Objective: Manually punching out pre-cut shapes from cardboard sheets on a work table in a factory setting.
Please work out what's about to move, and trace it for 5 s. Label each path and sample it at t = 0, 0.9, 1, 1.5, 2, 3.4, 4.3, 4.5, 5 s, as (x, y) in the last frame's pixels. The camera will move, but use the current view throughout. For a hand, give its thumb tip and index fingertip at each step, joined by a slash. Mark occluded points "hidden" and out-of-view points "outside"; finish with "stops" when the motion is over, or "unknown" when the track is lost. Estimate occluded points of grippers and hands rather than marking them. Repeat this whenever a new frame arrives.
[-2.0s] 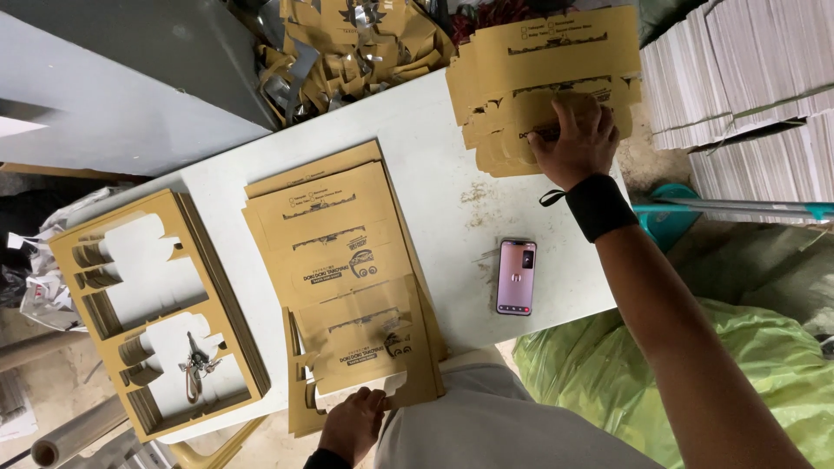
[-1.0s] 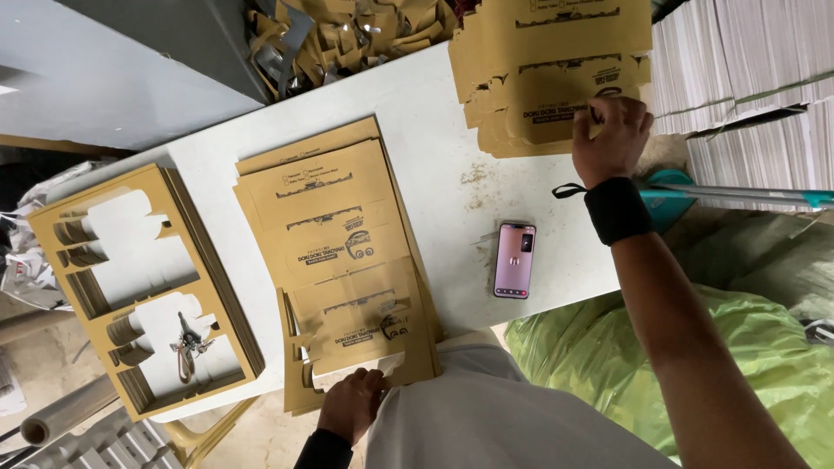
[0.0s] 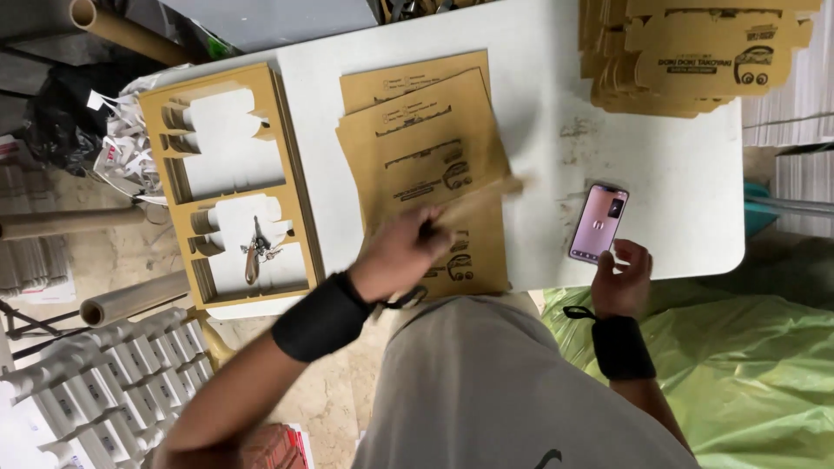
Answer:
bundle of die-cut brown cardboard sheets: (437, 189) (557, 140) (544, 131) (441, 179) (428, 184) (425, 201) (424, 197) (425, 198) (418, 199)
left hand: (450, 234)/(448, 231) outside/(496, 442) outside unknown
right hand: (608, 256)/(618, 245) (557, 254)/(599, 222) (565, 243)/(612, 217) (519, 245)/(534, 224) (496, 229)/(499, 217) (479, 226)/(490, 224) (465, 229)/(484, 225) (464, 229)/(484, 224) (469, 232)/(479, 229)

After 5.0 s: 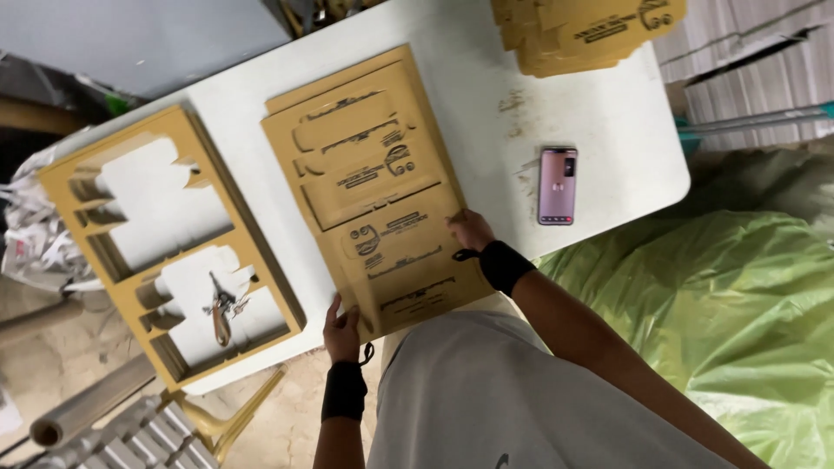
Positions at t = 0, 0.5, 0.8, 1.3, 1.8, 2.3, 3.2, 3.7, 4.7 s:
single printed brown box blank: (606, 18) (606, 18) (606, 18) outside (783, 111) (763, 98) (715, 6) outside hidden
bunch of printed brown box blanks: (598, 26) (598, 26) (598, 26) (598, 26) outside outside outside outside (588, 20)
left hand: (355, 310)/(335, 295) (355, 311)/(343, 307) (356, 306)/(342, 308) (404, 214)/(394, 200) (594, 41)/outside (603, 29)/(592, 30) outside/(598, 4) outside/(601, 11) (410, 260)/(403, 247)
right hand: (439, 226)/(448, 221) (457, 206)/(461, 223) (600, 81)/(600, 95) (669, 68)/(691, 75) (734, 190)/(758, 193) (725, 175)/(748, 178) (685, 86)/(698, 89) (636, 19)/(649, 28) (547, 263)/(545, 260)

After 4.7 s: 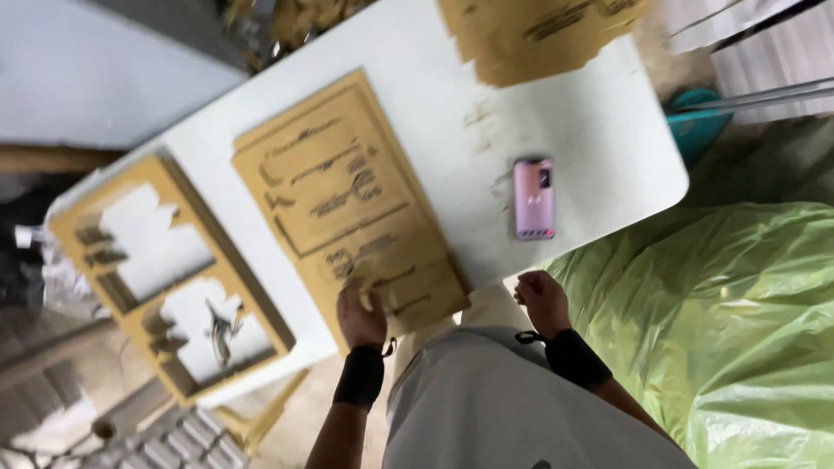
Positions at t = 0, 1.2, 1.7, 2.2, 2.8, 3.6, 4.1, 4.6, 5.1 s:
bundle of die-cut brown cardboard sheets: (352, 224) (363, 235) (360, 236) (353, 244) (348, 240) (361, 238) (360, 238) (357, 239) (348, 238)
left hand: (372, 292)/(364, 279) (360, 367)/(339, 347) (342, 349)/(330, 338) (336, 342)/(333, 345) (332, 340)/(328, 346) (341, 338)/(340, 347) (336, 336)/(335, 347) (348, 348)/(342, 350) (339, 341)/(347, 352)
right hand: (519, 284)/(519, 280) (458, 328)/(463, 300) (467, 328)/(469, 306) (337, 349)/(353, 355) (346, 350)/(361, 343) (358, 344)/(373, 338) (362, 339)/(374, 332) (358, 332)/(368, 334) (351, 332)/(362, 335)

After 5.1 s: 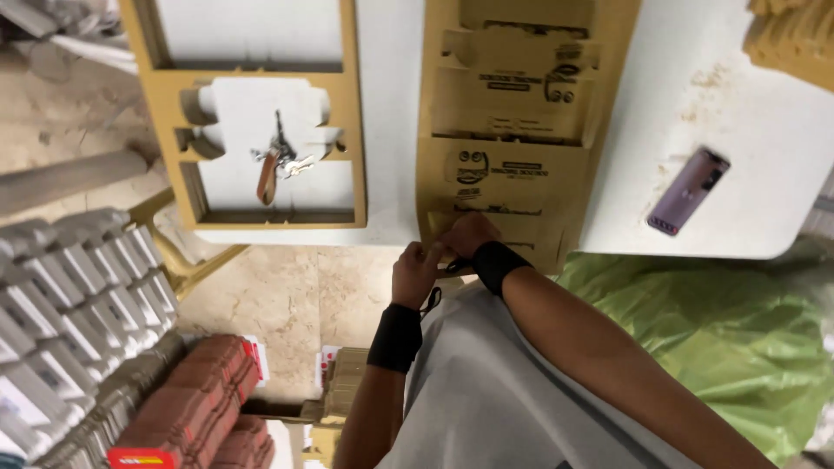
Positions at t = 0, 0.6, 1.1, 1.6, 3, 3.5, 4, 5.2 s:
bundle of die-cut brown cardboard sheets: (508, 138) (510, 149) (506, 146) (502, 148) (482, 163) (499, 156) (512, 152) (515, 127)
left hand: (440, 244)/(429, 257) (432, 267)/(439, 254) (434, 270)/(452, 270) (422, 272)/(440, 268) (424, 278)/(404, 256) unknown
right hand: (443, 238)/(456, 247) (439, 251)/(455, 259) (478, 257)/(500, 260) (474, 258)/(497, 265) unknown

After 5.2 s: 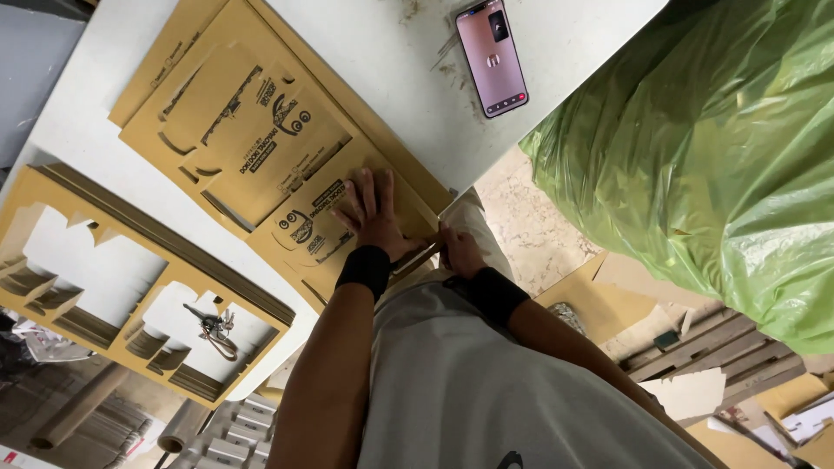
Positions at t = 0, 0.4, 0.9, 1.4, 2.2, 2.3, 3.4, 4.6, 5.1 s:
left hand: (421, 242)/(387, 172) (402, 235)/(388, 171) (390, 233)/(378, 170) (397, 224)/(374, 169) (305, 255)/(270, 242) (293, 263)/(254, 257) (281, 261)/(285, 277) (297, 276)/(297, 280) (319, 282)/(313, 288)
right hand: (443, 221)/(441, 255) (441, 222)/(432, 252) (429, 216)/(438, 238) (406, 233)/(407, 234) (417, 226)/(440, 231) (415, 225)/(440, 229) (360, 238)/(367, 229) (311, 278)/(325, 271) (269, 274)/(298, 271)

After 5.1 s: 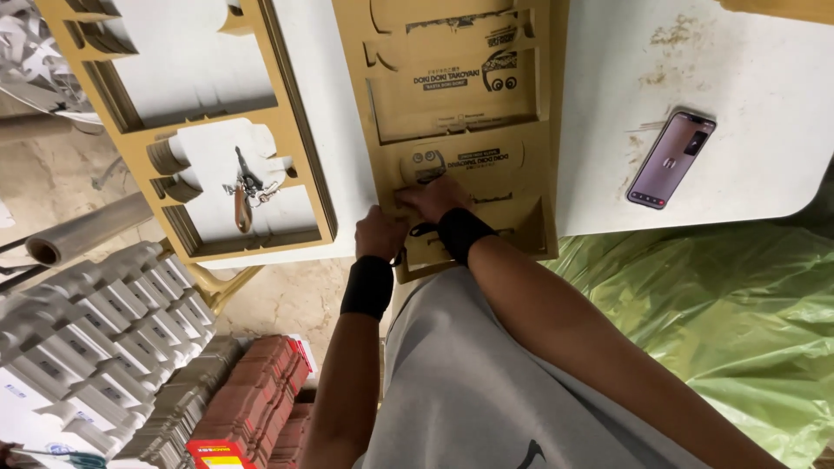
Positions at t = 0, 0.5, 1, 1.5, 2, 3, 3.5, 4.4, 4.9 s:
left hand: (403, 223)/(387, 223) (413, 236)/(412, 228) (404, 217)/(405, 220) (399, 215)/(393, 219) (409, 201)/(393, 206) (406, 192)/(388, 189) (414, 195)/(395, 185) (399, 194)/(375, 175) (393, 198)/(372, 174)
right hand: (395, 194)/(420, 209) (404, 205)/(416, 214) (381, 204)/(413, 200) (398, 204)/(414, 216) (424, 222)/(434, 232) (401, 181)/(422, 202) (412, 183)/(425, 199) (566, 243)/(566, 250) (528, 214)/(544, 203)

